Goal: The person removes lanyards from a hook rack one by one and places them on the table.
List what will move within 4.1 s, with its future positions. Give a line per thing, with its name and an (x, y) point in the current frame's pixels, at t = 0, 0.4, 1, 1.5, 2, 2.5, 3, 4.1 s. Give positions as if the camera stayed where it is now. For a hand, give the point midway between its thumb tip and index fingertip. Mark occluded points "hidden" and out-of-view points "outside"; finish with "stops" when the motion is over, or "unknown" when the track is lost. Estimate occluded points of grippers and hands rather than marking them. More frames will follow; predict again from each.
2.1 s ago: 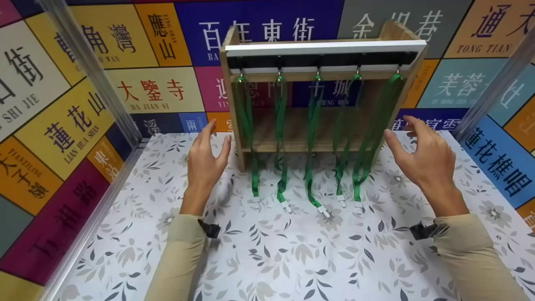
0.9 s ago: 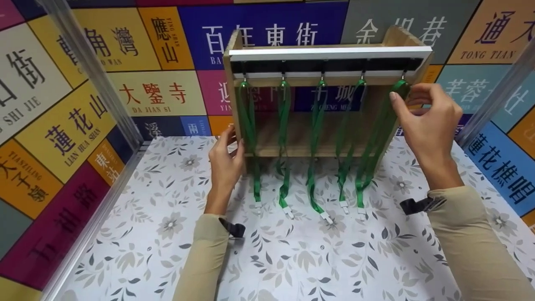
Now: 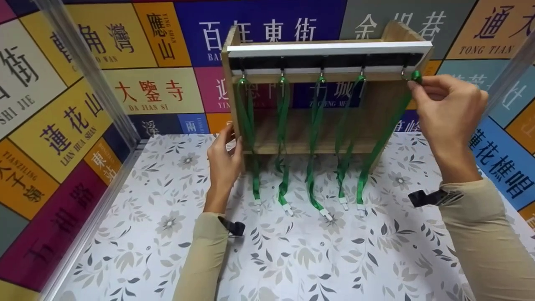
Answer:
green lanyard: (388, 132) (408, 119) (425, 115) (402, 152) (394, 175) (394, 181) (389, 191) (377, 185)
right hand: (420, 74) (453, 47) (463, 61) (432, 112) (424, 138) (410, 147) (392, 168) (383, 187)

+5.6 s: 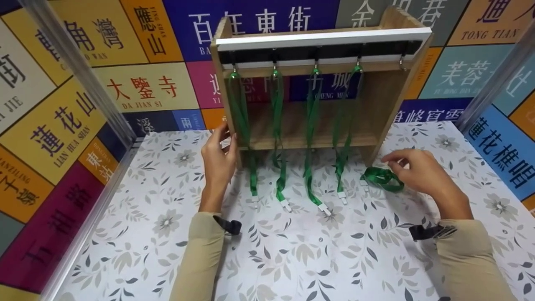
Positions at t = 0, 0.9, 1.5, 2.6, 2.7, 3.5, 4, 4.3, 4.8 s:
green lanyard: (345, 134) (345, 134) (346, 134) (380, 136) (385, 141) (390, 196) (369, 176) (360, 182) (378, 150)
right hand: (390, 160) (363, 90) (356, 80) (416, 87) (425, 94) (417, 154) (392, 145) (378, 154) (414, 109)

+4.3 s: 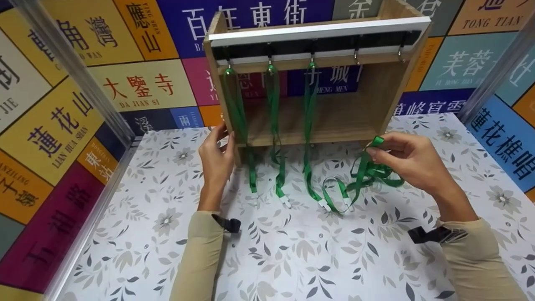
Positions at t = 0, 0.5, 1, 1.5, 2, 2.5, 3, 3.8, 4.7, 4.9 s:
green lanyard: (360, 177) (378, 145) (387, 100) (397, 135) (386, 161) (379, 198) (378, 206) (361, 214) (356, 217) (356, 217)
right hand: (377, 148) (413, 101) (433, 39) (430, 78) (405, 107) (397, 160) (376, 172) (359, 200) (348, 170) (340, 149)

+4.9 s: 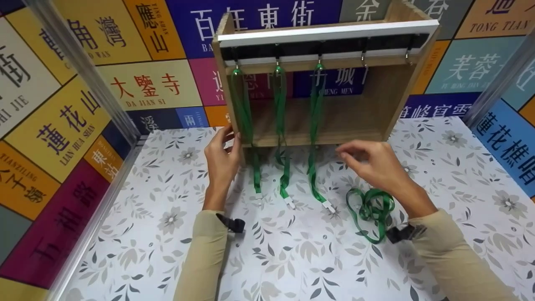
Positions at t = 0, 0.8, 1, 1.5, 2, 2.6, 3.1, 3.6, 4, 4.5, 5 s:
green lanyard: (314, 131) (314, 131) (315, 132) (314, 133) (324, 125) (327, 119) (358, 134) (330, 169) (337, 153) (324, 126) (332, 122)
right hand: (345, 151) (317, 88) (317, 85) (318, 87) (334, 64) (339, 80) (365, 88) (333, 143) (341, 120) (342, 86) (354, 68)

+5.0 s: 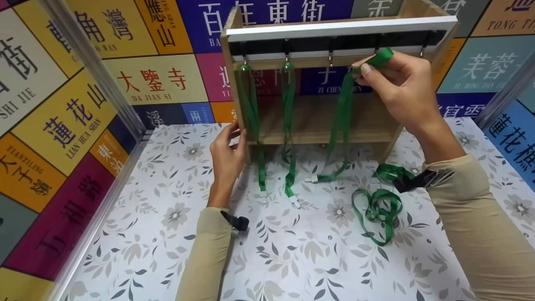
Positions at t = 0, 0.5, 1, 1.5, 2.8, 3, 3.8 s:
green lanyard: (342, 121) (327, 155) (341, 175) (329, 171) (334, 180) stops
right hand: (366, 65) (341, 128) (357, 142) (340, 144) (349, 163) (338, 155) (300, 102)

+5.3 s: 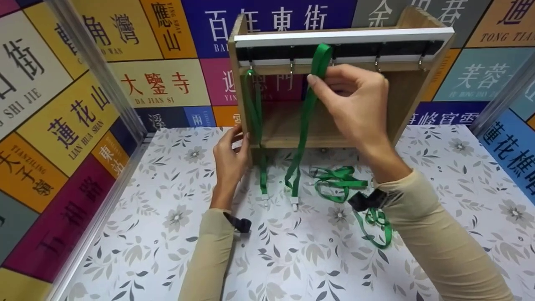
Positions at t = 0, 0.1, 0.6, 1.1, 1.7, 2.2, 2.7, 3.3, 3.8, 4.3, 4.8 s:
green lanyard: (305, 124) (310, 119) (326, 153) (336, 191) (303, 221) (321, 227) (314, 229) (307, 241) (313, 238) stops
right hand: (317, 74) (324, 71) (337, 112) (326, 148) (320, 192) (341, 197) (321, 207) (317, 234) (314, 204) (299, 160) (270, 119)

